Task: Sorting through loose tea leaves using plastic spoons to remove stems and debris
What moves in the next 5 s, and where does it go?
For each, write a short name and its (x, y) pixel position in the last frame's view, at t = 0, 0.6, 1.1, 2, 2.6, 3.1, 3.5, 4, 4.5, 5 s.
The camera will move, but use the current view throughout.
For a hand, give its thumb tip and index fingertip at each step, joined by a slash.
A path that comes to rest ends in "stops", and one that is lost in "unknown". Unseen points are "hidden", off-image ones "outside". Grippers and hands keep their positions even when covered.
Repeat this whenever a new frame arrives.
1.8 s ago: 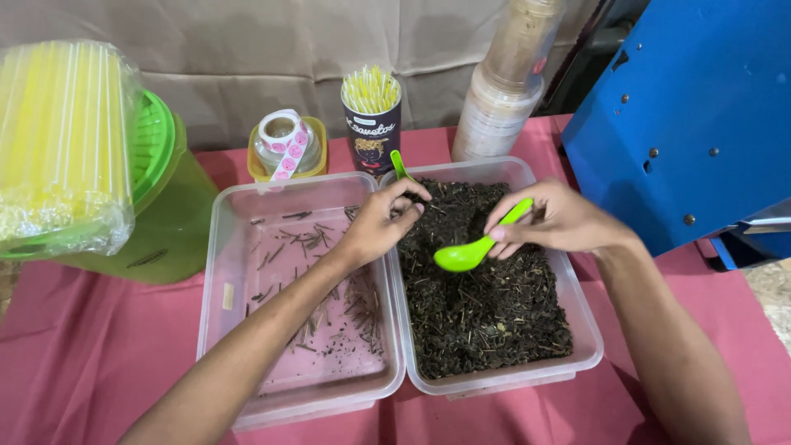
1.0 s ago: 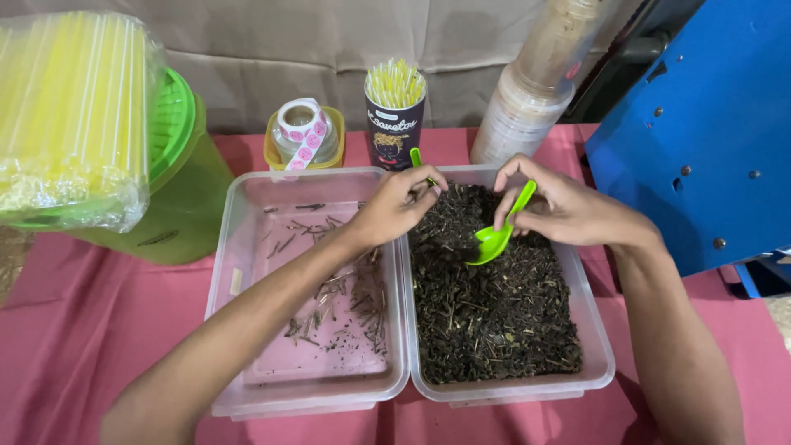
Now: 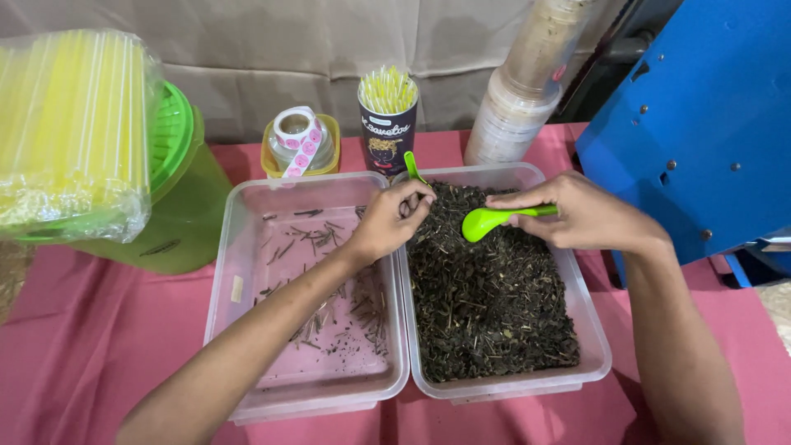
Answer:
green plastic spoon: (498, 218) (518, 260) (497, 245) (498, 221) (523, 180) (529, 192) (534, 207) (505, 229) (500, 229) (502, 197)
left hand: (430, 201)/(436, 201) (432, 210)/(438, 207) (432, 210)/(439, 208) (433, 211)/(440, 207) (433, 213)/(440, 210) (433, 213)/(440, 209) (433, 213)/(440, 209) (433, 211)/(436, 211) (434, 211)/(439, 211) (441, 224)/(447, 206)
right hand: (518, 227)/(481, 206) (531, 272)/(505, 261) (513, 259)/(486, 250) (507, 236)/(493, 218) (530, 197)/(525, 172) (539, 192)/(535, 186) (544, 199)/(537, 199) (511, 216)/(515, 225) (495, 210)/(503, 224) (512, 184)/(504, 188)

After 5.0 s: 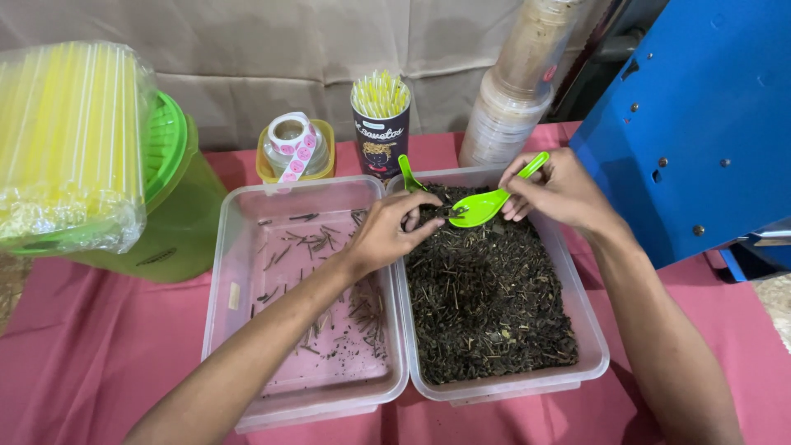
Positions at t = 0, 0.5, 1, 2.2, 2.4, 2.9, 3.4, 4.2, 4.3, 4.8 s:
green plastic spoon: (496, 198) (496, 196) (511, 172) (510, 205) (503, 205) (477, 186) (510, 202) (510, 336) (501, 322) (477, 256)
left hand: (436, 226)/(441, 208) (437, 225)/(449, 216) (437, 222)/(444, 214) (426, 223)/(409, 230) (421, 222)/(395, 228) (427, 223)/(414, 225) (423, 216)/(417, 220) (434, 215)/(429, 218) (433, 215)/(431, 216) (430, 210)/(431, 214)
right hand: (505, 185)/(497, 189) (504, 185)/(496, 186) (519, 164)/(514, 156) (500, 218)/(516, 226) (503, 214)/(501, 217) (483, 201)/(469, 193) (527, 214)/(504, 202) (513, 343)/(501, 337) (503, 327)/(490, 332) (488, 260)/(468, 257)

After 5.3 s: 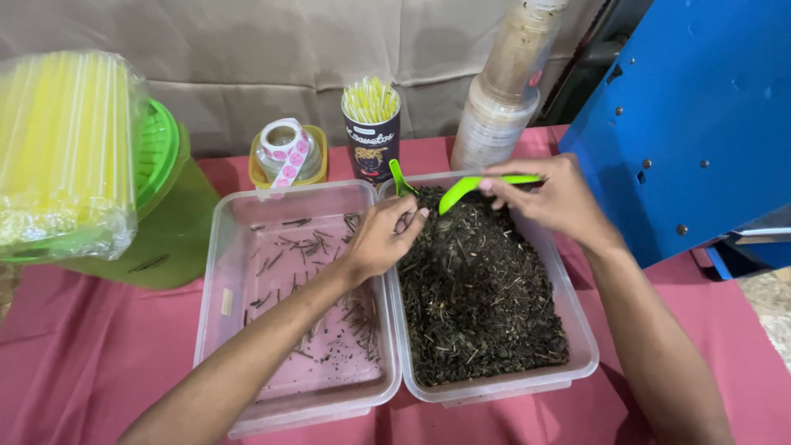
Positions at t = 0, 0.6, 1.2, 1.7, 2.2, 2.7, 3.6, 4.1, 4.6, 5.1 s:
green plastic spoon: (478, 183) (504, 175) (496, 199) (493, 198) (487, 221) (484, 213) (486, 208) (484, 217) (477, 213) (487, 204)
left hand: (424, 215)/(404, 229) (422, 214)/(415, 220) (425, 217)/(420, 222) (422, 215)/(427, 212) (429, 225)/(435, 217) (428, 228)/(433, 221) stops
right hand: (488, 191)/(477, 174) (518, 172)/(514, 161) (503, 188)/(502, 183) (499, 179)/(494, 177) (492, 196)/(487, 189) (495, 189)/(493, 184) (496, 195)/(495, 189) (489, 199)/(486, 190) (487, 193)/(475, 185) (497, 186)/(483, 176)

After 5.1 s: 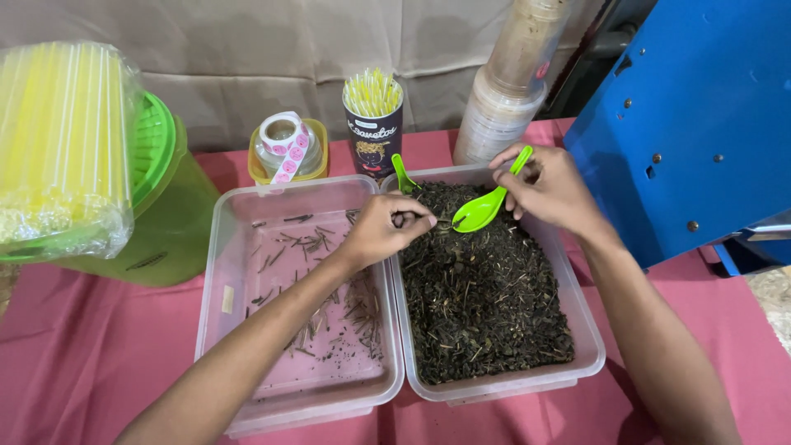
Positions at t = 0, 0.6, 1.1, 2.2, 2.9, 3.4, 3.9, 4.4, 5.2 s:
green plastic spoon: (492, 199) (471, 204) (379, 235) (516, 170) (509, 180) (511, 190) (477, 193) (501, 180) (505, 204)
small dark tea stem: (460, 220) (435, 233) (359, 255) hidden hidden hidden hidden hidden hidden
left hand: (433, 222)/(436, 221) (413, 223)/(416, 224) (349, 253)/(348, 251) (436, 223)/(439, 218) (426, 218)/(425, 217) (429, 217)/(428, 218) (434, 222)/(435, 220) stops
right hand: (502, 180)/(488, 169) (473, 183)/(460, 170) (380, 220)/(374, 209) (519, 159)/(522, 158) (510, 175)/(517, 180) (506, 199)/(526, 209) (475, 190)/(473, 197) (503, 186)/(497, 187) (500, 189)/(524, 210)

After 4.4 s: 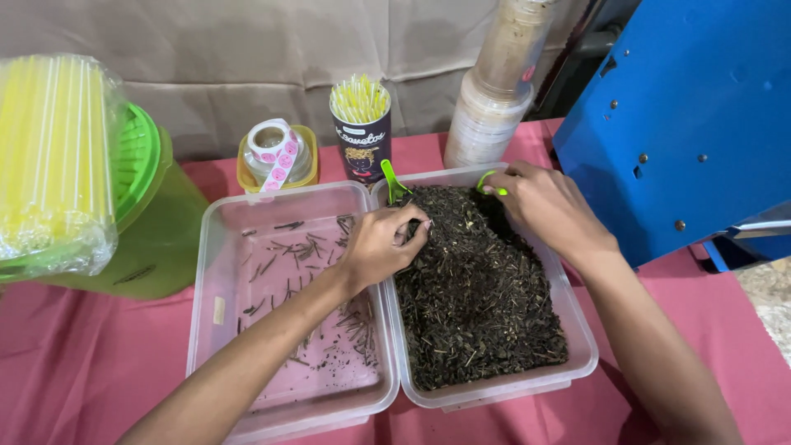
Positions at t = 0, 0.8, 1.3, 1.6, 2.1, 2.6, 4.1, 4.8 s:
green plastic spoon: (491, 184) (494, 209) (467, 199) (447, 201) (440, 218) (471, 232) (502, 245) (461, 184)
left hand: (423, 228)/(425, 229) (423, 229)/(425, 226) (408, 222)/(421, 207) (373, 206)/(383, 195) (393, 209)/(401, 205) (400, 210)/(405, 206) (401, 214)/(408, 200) (406, 217)/(414, 219)
right hand: (492, 191)/(487, 191) (490, 194)/(514, 214) (464, 198)/(459, 200) (457, 214)/(441, 205) (463, 229)/(427, 202) (484, 236)/(461, 224) (522, 256)/(485, 241) (478, 193)/(458, 177)

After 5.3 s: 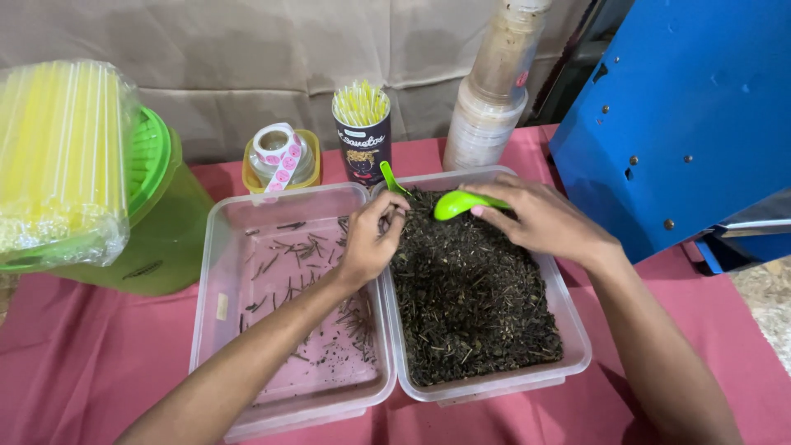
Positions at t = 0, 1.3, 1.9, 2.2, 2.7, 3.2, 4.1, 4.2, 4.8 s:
green plastic spoon: (467, 201) (481, 186) (480, 189) (457, 217) (453, 221) (451, 221) (460, 209) (466, 203) (471, 197)
left hand: (402, 215)/(410, 213) (409, 222)/(416, 221) (411, 243)/(401, 243) (406, 228)/(400, 232) (407, 226)/(401, 232) (408, 226)/(402, 231) (404, 224)/(409, 223) (410, 227)/(415, 222) (427, 229)/(434, 224)
right hand: (472, 209)/(452, 188) (486, 200)/(468, 176) (489, 186)/(487, 173) (462, 198)/(464, 201) (458, 198)/(471, 211) (455, 199)/(468, 213) (466, 192)/(469, 201) (471, 186)/(468, 193) (476, 174)/(475, 183)

